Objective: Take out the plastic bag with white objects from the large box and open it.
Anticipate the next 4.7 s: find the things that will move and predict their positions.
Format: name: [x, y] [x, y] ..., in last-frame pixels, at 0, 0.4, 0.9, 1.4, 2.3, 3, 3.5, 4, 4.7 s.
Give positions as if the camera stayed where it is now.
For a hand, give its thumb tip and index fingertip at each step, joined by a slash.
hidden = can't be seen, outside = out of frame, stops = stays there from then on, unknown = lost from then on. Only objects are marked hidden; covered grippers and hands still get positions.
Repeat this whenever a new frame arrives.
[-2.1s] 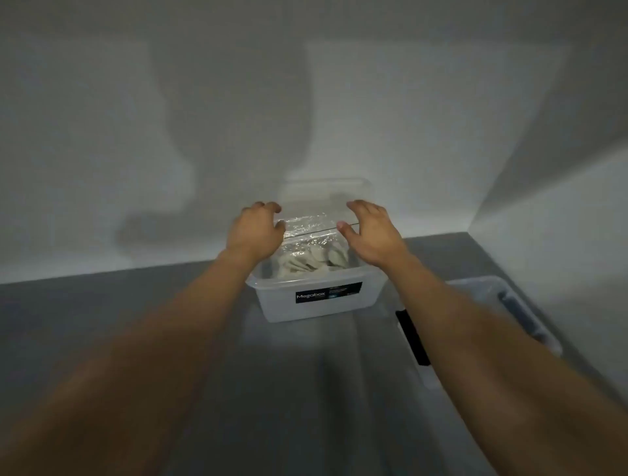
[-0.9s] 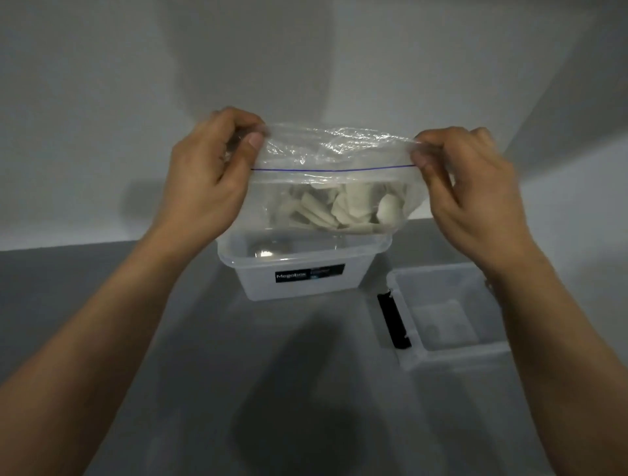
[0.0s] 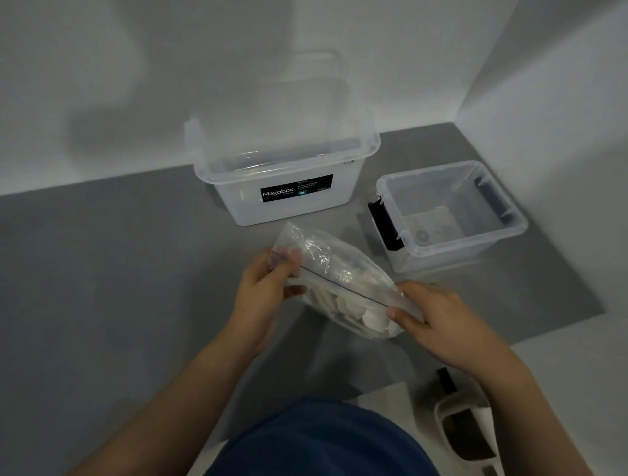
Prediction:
clear zip bag of white pieces: [343, 287] [342, 298] [350, 297] [357, 290] [362, 288] [369, 287] [370, 287] [371, 275] [359, 276]
left hand: [298, 258]/[300, 257] [319, 223]/[309, 230] [335, 215]/[326, 221] [336, 211]/[344, 214] [343, 204]/[329, 228] [358, 244]/[359, 259] [370, 256]/[365, 270] [374, 270]/[372, 284] [377, 316]/[352, 307]
right hand: [388, 308]/[386, 290] [318, 254]/[323, 230] [328, 234]/[330, 235] [349, 207]/[354, 209] [351, 196]/[353, 204] [374, 248]/[375, 248] [380, 246]/[381, 237] [429, 247]/[428, 254] [430, 241]/[428, 252]

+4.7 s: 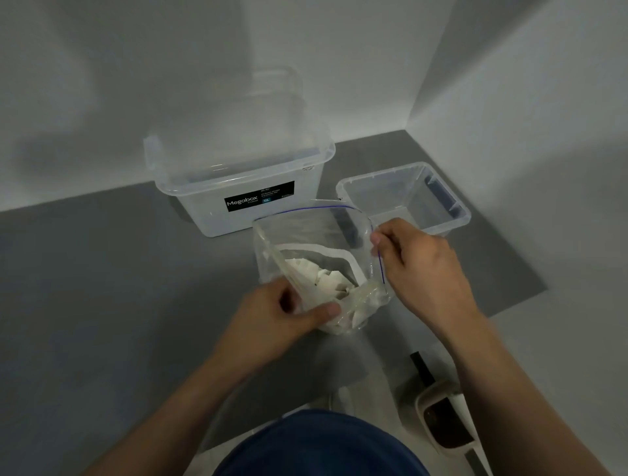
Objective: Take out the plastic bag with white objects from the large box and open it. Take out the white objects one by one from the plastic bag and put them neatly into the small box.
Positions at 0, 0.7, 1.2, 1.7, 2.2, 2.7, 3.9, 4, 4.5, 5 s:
clear zip bag of white pieces: [319, 270] [292, 260] [274, 279] [288, 285] [274, 285] [287, 287] [287, 285] stops
left hand: [336, 304]/[315, 300] [243, 241]/[246, 233] [229, 233]/[224, 266] [254, 286]/[263, 285] [257, 308]/[259, 228] [256, 309]/[274, 252] [256, 295]/[275, 268] [262, 284]/[273, 275] [274, 284]/[265, 278] [256, 236]/[261, 236]
right hand: [380, 233]/[381, 244] [340, 224]/[321, 215] [321, 262]/[308, 265] [328, 268]/[312, 247] [288, 280]/[274, 274] [302, 313]/[314, 258] [314, 297]/[306, 285] [320, 287]/[302, 284] [290, 273]/[281, 272] [300, 252]/[294, 248]

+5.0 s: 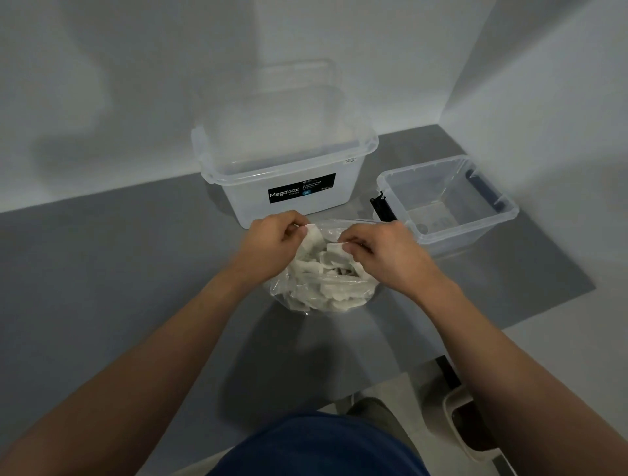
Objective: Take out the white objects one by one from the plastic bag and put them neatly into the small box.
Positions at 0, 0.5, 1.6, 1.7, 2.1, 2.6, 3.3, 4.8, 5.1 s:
small white square packet: [339, 253] [440, 174] [413, 194] [428, 189] [428, 189] hidden hidden hidden hidden
small white square packet: [310, 241] [341, 189] [382, 180] [388, 182] [425, 182] [400, 206] [400, 205] hidden hidden
left hand: [304, 226]/[308, 226] [329, 174]/[338, 177] [382, 168]/[378, 168] [388, 170]/[384, 170] [425, 172]/[427, 170] [433, 230]/[395, 193] [398, 175]/[381, 167] [320, 277]/[321, 278] [308, 262]/[319, 259]
right hand: [348, 242]/[341, 239] [430, 186]/[427, 180] [400, 197]/[403, 199] [413, 180]/[408, 177] [434, 172]/[426, 169] [413, 200]/[409, 203] [413, 190]/[411, 187] [344, 281]/[343, 281] [343, 269]/[336, 258]

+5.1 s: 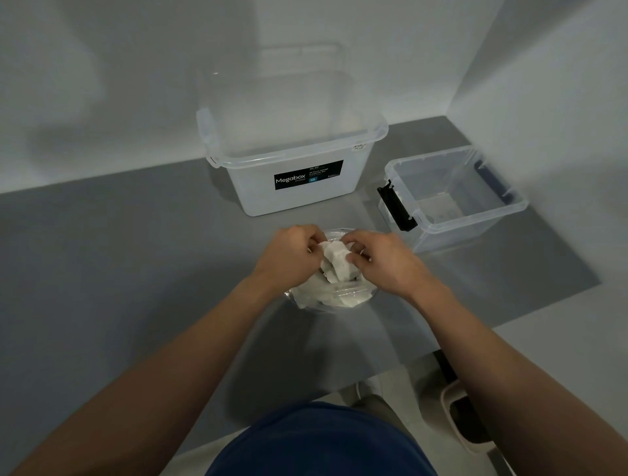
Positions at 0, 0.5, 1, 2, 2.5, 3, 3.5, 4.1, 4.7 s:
small white square packet: [343, 263] [344, 256] [428, 175] [401, 201] [434, 198] hidden hidden hidden hidden
small white square packet: [330, 251] [339, 237] [390, 184] [427, 160] [449, 161] [422, 206] [438, 194] [438, 194] hidden
small white square packet: hidden hidden [362, 180] [393, 165] [409, 168] [392, 175] [405, 176] [439, 178] [400, 200]
left hand: [315, 249]/[326, 246] [338, 238]/[341, 235] [372, 178]/[373, 173] [400, 164]/[399, 160] [415, 167]/[413, 164] [391, 168]/[387, 164] [411, 175]/[402, 163] [448, 211]/[413, 166] [443, 220]/[407, 168]
right hand: [350, 257]/[343, 246] [352, 244]/[348, 235] [446, 172]/[444, 169] [410, 193]/[407, 188] [434, 161]/[433, 161] [412, 211]/[412, 210] [427, 168]/[421, 165] [449, 167]/[442, 169] [410, 209]/[406, 206]

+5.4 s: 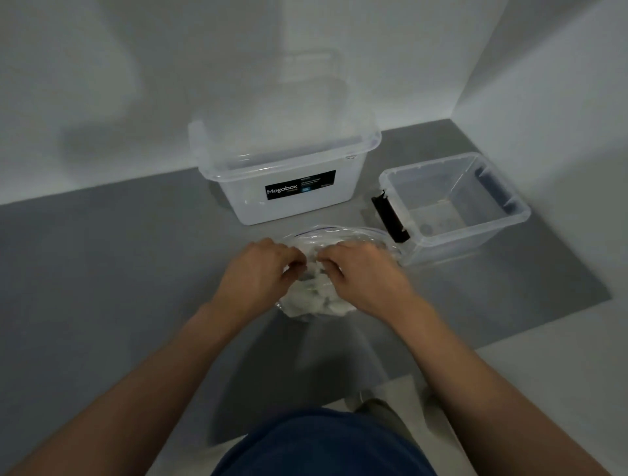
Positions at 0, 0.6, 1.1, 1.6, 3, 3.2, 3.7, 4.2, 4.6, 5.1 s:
small white square packet: hidden hidden hidden [339, 261] [407, 229] [403, 234] [400, 237] [430, 220] [430, 220] hidden
small white square packet: hidden hidden hidden [316, 262] [383, 186] [387, 187] [404, 185] [425, 186] [436, 184] [399, 212]
left hand: [303, 262]/[302, 262] [324, 270]/[315, 265] [319, 261]/[322, 260] [307, 250]/[316, 244] [376, 177]/[379, 168] [380, 177]/[381, 171] [399, 174]/[399, 172] [425, 175]/[423, 173] [440, 201]/[416, 175] [437, 236]/[401, 193]
right hand: [327, 259]/[318, 261] [362, 267]/[353, 253] [343, 255]/[339, 258] [343, 251]/[338, 247] [414, 219]/[409, 220] [410, 225]/[404, 223] [408, 225]/[404, 222] [439, 171]/[427, 155] [444, 168]/[436, 169] [405, 228]/[405, 226]

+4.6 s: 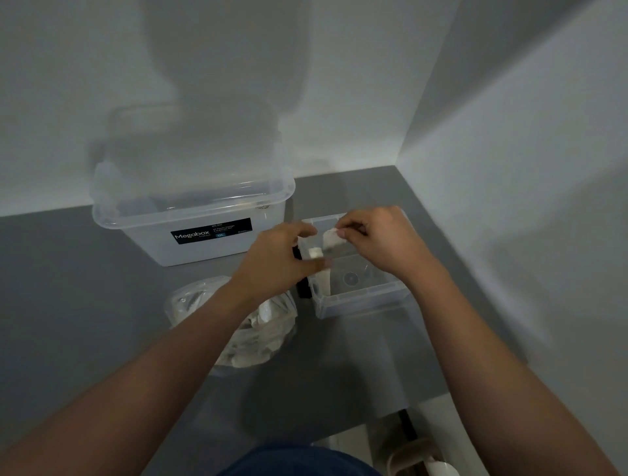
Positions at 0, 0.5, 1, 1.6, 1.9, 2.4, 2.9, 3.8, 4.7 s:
small white square packet: [336, 242] [318, 262] [320, 263] hidden hidden hidden hidden hidden hidden
small white square packet: hidden hidden hidden hidden hidden hidden hidden [212, 304] [354, 231]
bunch of white packets: hidden hidden hidden hidden hidden hidden hidden [185, 310] [243, 260]
left hand: [332, 263]/[316, 232] [335, 296]/[311, 246] [335, 295]/[312, 252] [213, 306]/[216, 306] [200, 333]/[199, 320] [201, 352]/[205, 328] [200, 339]/[208, 333] [175, 308]/[185, 296] [233, 267]/[240, 260]
right hand: [342, 228]/[337, 227] [322, 279]/[324, 277] [324, 278]/[331, 275] [234, 293]/[226, 290] [258, 330]/[257, 323] [229, 324]/[221, 308] [224, 319]/[226, 318] [220, 301]/[218, 297] [373, 227]/[363, 225]

